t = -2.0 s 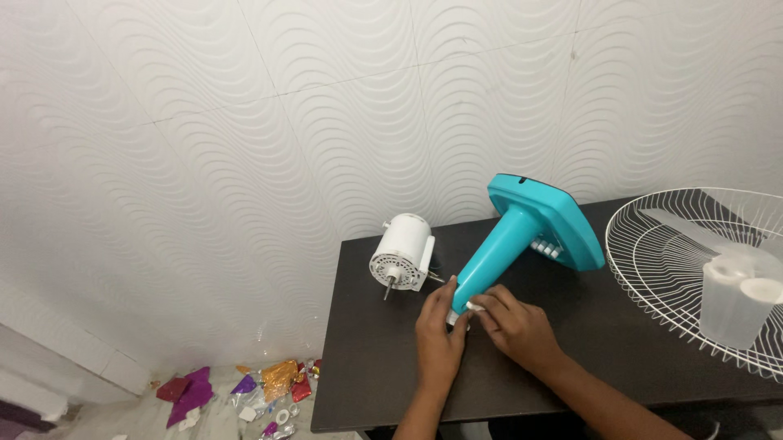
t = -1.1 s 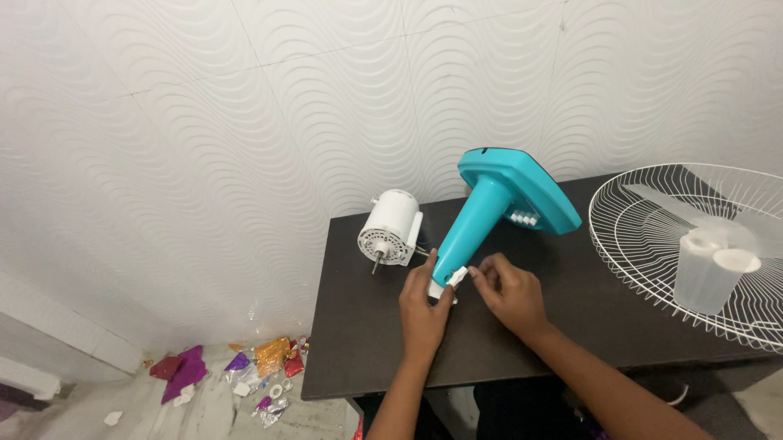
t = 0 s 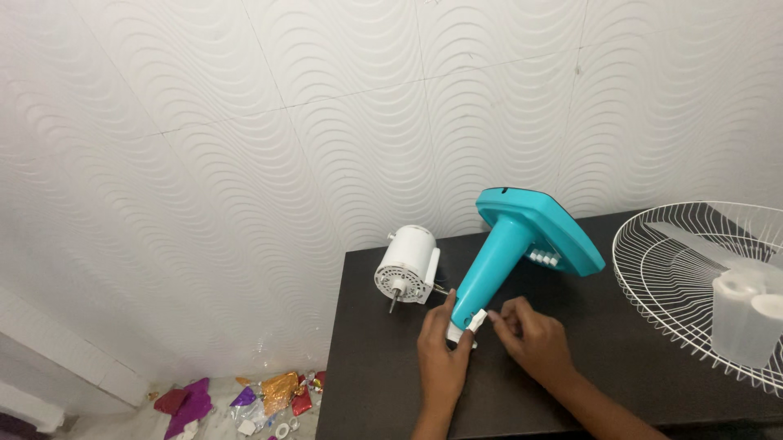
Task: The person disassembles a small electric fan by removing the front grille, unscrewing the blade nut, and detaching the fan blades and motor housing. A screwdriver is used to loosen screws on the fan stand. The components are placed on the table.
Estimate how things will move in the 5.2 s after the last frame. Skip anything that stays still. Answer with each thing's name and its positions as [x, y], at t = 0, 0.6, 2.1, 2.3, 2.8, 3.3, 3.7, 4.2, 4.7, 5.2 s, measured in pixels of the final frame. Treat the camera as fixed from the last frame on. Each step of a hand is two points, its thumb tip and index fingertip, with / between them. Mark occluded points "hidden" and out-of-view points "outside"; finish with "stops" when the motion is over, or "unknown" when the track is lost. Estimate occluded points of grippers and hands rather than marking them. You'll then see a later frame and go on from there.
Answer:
teal fan stand: [510, 242] [511, 241] [510, 242] [506, 241] [505, 240] [486, 238] [484, 245] stops
left hand: [470, 331]/[452, 290] [472, 329]/[454, 288] [474, 332]/[454, 292] [472, 331]/[454, 292] [473, 330]/[452, 292] [471, 326]/[439, 288] [472, 326]/[452, 292] [482, 332]/[473, 296] [472, 325]/[476, 309] [469, 331]/[460, 306]
right hand: [493, 317]/[506, 318] [474, 359]/[469, 332] [492, 322]/[501, 329] [481, 338]/[488, 309] [479, 345]/[479, 329] [482, 335]/[482, 320] [480, 337]/[476, 310] [479, 335]/[483, 314] [483, 340]/[488, 321] [490, 333]/[492, 316]

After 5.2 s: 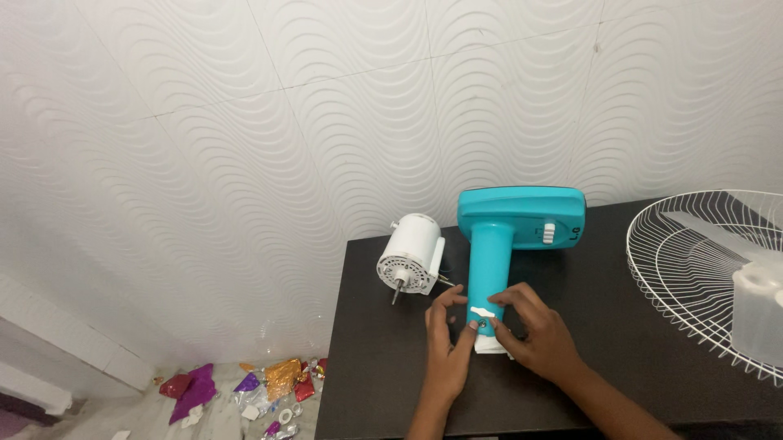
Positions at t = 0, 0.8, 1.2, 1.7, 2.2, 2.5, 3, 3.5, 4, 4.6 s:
white wing knob screw: [483, 313] [468, 309] [473, 312] [478, 318] [486, 322] [477, 319] [478, 318] [481, 320] [481, 317] [464, 316]
left hand: [474, 322]/[465, 296] [465, 316]/[462, 292] [473, 320]/[465, 291] [469, 315]/[463, 291] [469, 317]/[463, 299] [482, 330]/[470, 292] [465, 317]/[458, 290] [461, 315]/[461, 296] [473, 331]/[464, 292] [475, 320]/[473, 310]
right hand: [495, 324]/[497, 306] [479, 336]/[484, 303] [483, 329]/[488, 310] [489, 316]/[492, 312] [494, 317]/[504, 318] [484, 340]/[481, 314] [487, 335]/[490, 318] [495, 319]/[491, 307] [493, 325]/[493, 294] [482, 329]/[480, 316]

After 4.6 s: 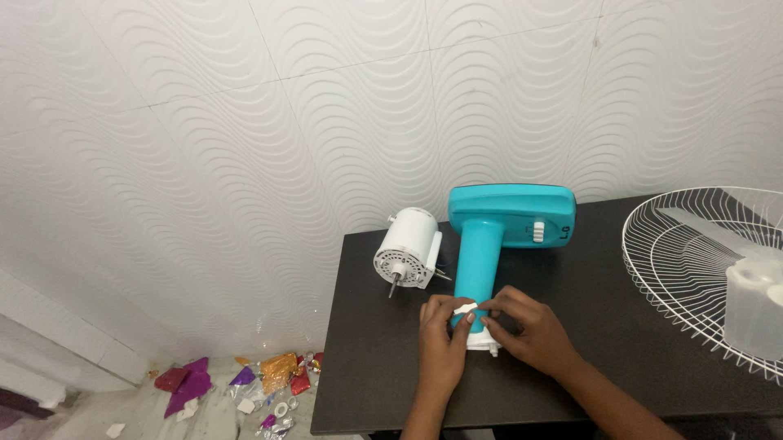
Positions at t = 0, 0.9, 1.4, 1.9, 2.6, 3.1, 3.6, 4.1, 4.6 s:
white wing knob screw: [465, 309] [460, 309] [476, 318] [481, 311] [483, 311] [471, 314] [473, 317] [480, 318] [480, 318]
left hand: [475, 313]/[474, 303] [470, 304]/[463, 307] [470, 314]/[474, 300] [483, 332]/[486, 297] [488, 325]/[483, 300] [483, 316]/[463, 315] [483, 319]/[460, 323] [488, 332]/[470, 341] [487, 324]/[464, 302]
right hand: [483, 323]/[481, 310] [481, 333]/[474, 306] [480, 339]/[477, 305] [487, 321]/[488, 300] [487, 327]/[485, 304] [487, 323]/[491, 317] [490, 325]/[485, 308] [490, 320]/[493, 314] [492, 315]/[494, 316]

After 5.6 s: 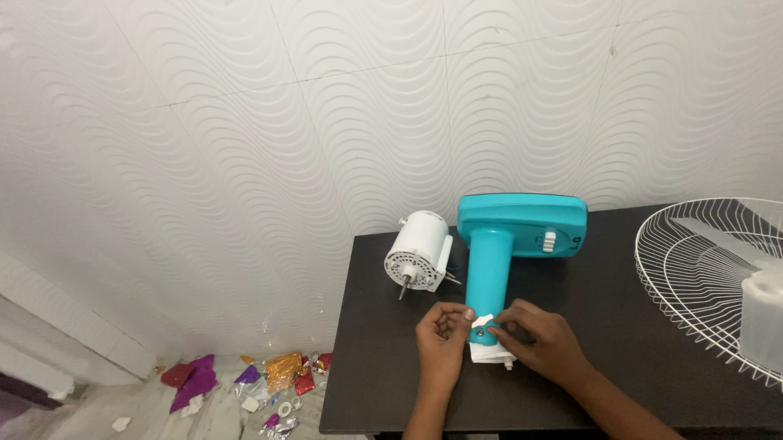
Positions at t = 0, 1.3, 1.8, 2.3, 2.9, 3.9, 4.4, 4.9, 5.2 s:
teal fan stand: [493, 244] [493, 244] [493, 244] [493, 244] [498, 242] [506, 234] [505, 231] [557, 241] [542, 236]
white wing knob screw: [482, 321] [485, 312] [482, 315] [489, 315] [639, 284] [717, 334] stops
left hand: [474, 309]/[471, 310] [486, 319]/[471, 297] [488, 324]/[470, 295] [483, 313]/[467, 299] [520, 349]/[500, 312] [501, 336]/[477, 278] [497, 326]/[455, 286] [491, 313]/[470, 279] [494, 314]/[471, 294]
right hand: [492, 333]/[499, 323] [502, 315]/[507, 304] [500, 320]/[500, 313] [496, 328]/[492, 298] [652, 304]/[650, 285] [627, 327]/[596, 281] [552, 332]/[541, 312] [550, 333]/[546, 322] [545, 335]/[541, 327]

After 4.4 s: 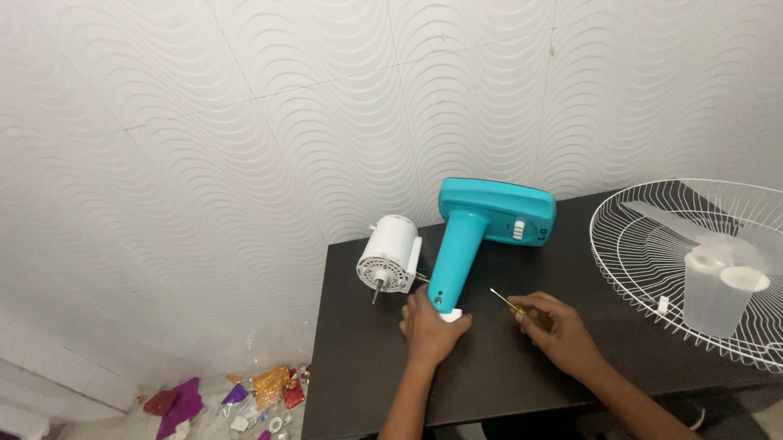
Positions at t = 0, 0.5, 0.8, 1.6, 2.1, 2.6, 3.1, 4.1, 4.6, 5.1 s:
teal fan stand: [469, 227] [515, 232] [501, 229] [497, 224] [493, 222] [499, 224] [496, 221] [490, 220] stops
yellow-handled screwdriver: [514, 307] [523, 315] [519, 318] [489, 322] [482, 318] [483, 317] [479, 314] [473, 314] [470, 305] [464, 304]
left hand: [469, 320]/[427, 285] [460, 308]/[438, 276] [463, 308]/[441, 291] [457, 301]/[436, 279] [459, 306]/[442, 277] [461, 308]/[443, 277] [460, 308]/[443, 277] [458, 305]/[440, 275] stops
right hand: [520, 319]/[508, 301] [518, 321]/[514, 311] [514, 323]/[510, 316] [491, 330]/[481, 317] [480, 320]/[471, 313] [480, 320]/[472, 312] [472, 318]/[481, 332] [472, 321]/[479, 313] [473, 320]/[470, 299] [472, 320]/[466, 301]

